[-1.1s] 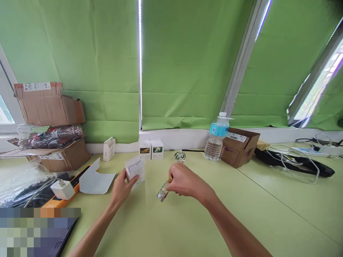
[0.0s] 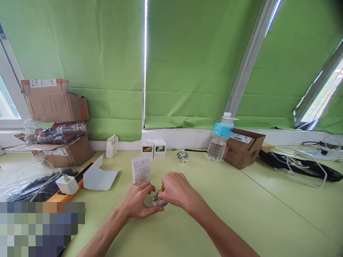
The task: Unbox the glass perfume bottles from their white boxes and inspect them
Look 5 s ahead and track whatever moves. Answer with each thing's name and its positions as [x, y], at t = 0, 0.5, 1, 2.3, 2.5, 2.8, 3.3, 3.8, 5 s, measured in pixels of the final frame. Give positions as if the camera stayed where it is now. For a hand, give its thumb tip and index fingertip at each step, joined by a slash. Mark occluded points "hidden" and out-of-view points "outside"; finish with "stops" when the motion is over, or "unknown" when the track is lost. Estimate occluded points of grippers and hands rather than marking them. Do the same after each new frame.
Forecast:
oval glass perfume bottle: [159, 200] [159, 199] [156, 193] [154, 191] [154, 191] [155, 191] [155, 190] [155, 191] [177, 166]
gold perfume cap: [163, 188] [164, 184] [171, 183] hidden hidden [168, 192] stops
small gold spray nozzle: hidden hidden [158, 183] [156, 180] [160, 177] [164, 173] [172, 189] [172, 193] [173, 193]
left hand: [162, 205]/[156, 195] [161, 200]/[158, 197] [155, 194]/[155, 189] [155, 192]/[153, 191] [156, 193]/[153, 190] [157, 194]/[153, 191] [156, 194]/[153, 192] [156, 194]/[153, 192] [153, 186]/[151, 190]
right hand: [168, 193]/[168, 195] [170, 186]/[171, 191] [175, 187]/[171, 181] [154, 184]/[154, 182] [155, 180]/[156, 184] [166, 176]/[164, 177] [178, 193]/[173, 190] [177, 197]/[171, 189] [178, 169]/[179, 167]

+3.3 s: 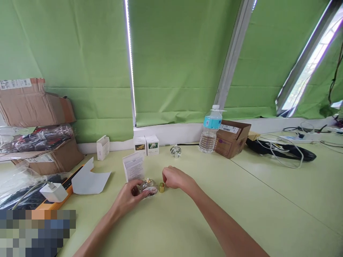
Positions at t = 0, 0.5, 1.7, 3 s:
oval glass perfume bottle: [148, 188] [148, 188] [170, 162] [181, 157]
left hand: [149, 192]/[146, 190] [149, 191]/[146, 190] [145, 184]/[144, 188] [145, 185]/[145, 190]
right hand: [171, 187]/[166, 185] [170, 192]/[165, 185] [170, 165]/[172, 162] [183, 158]/[181, 152]

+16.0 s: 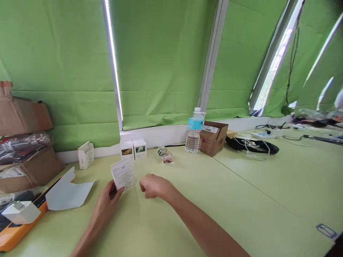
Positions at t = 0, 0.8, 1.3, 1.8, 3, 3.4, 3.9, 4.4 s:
gold perfume cap: [155, 180] [165, 162] stops
small gold spray nozzle: [154, 192] [154, 192] [152, 194] [168, 163] stops
folded white paper insert: hidden hidden hidden hidden [139, 154] [144, 191] [152, 183] [146, 183]
right hand: [149, 196]/[144, 191] [169, 164]/[165, 162] [154, 202]/[153, 195] [172, 166]/[167, 164] [158, 148]/[154, 148] [159, 167]/[148, 173] [159, 150]/[151, 149] [158, 143]/[152, 141]

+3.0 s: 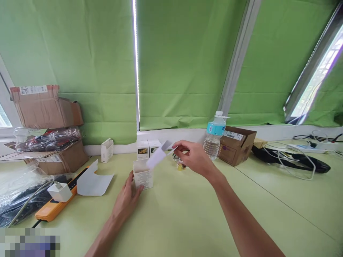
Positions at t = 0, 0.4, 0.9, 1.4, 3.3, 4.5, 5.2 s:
folded white paper insert: [158, 155] [165, 191] [172, 185] [168, 183] [93, 175] [91, 181] [91, 181]
right hand: [177, 151]/[173, 151] [178, 170]/[168, 174] [179, 153]/[170, 151] [180, 146]/[173, 143] [166, 160]/[162, 160] [142, 187]/[138, 172] [152, 179]/[151, 175]

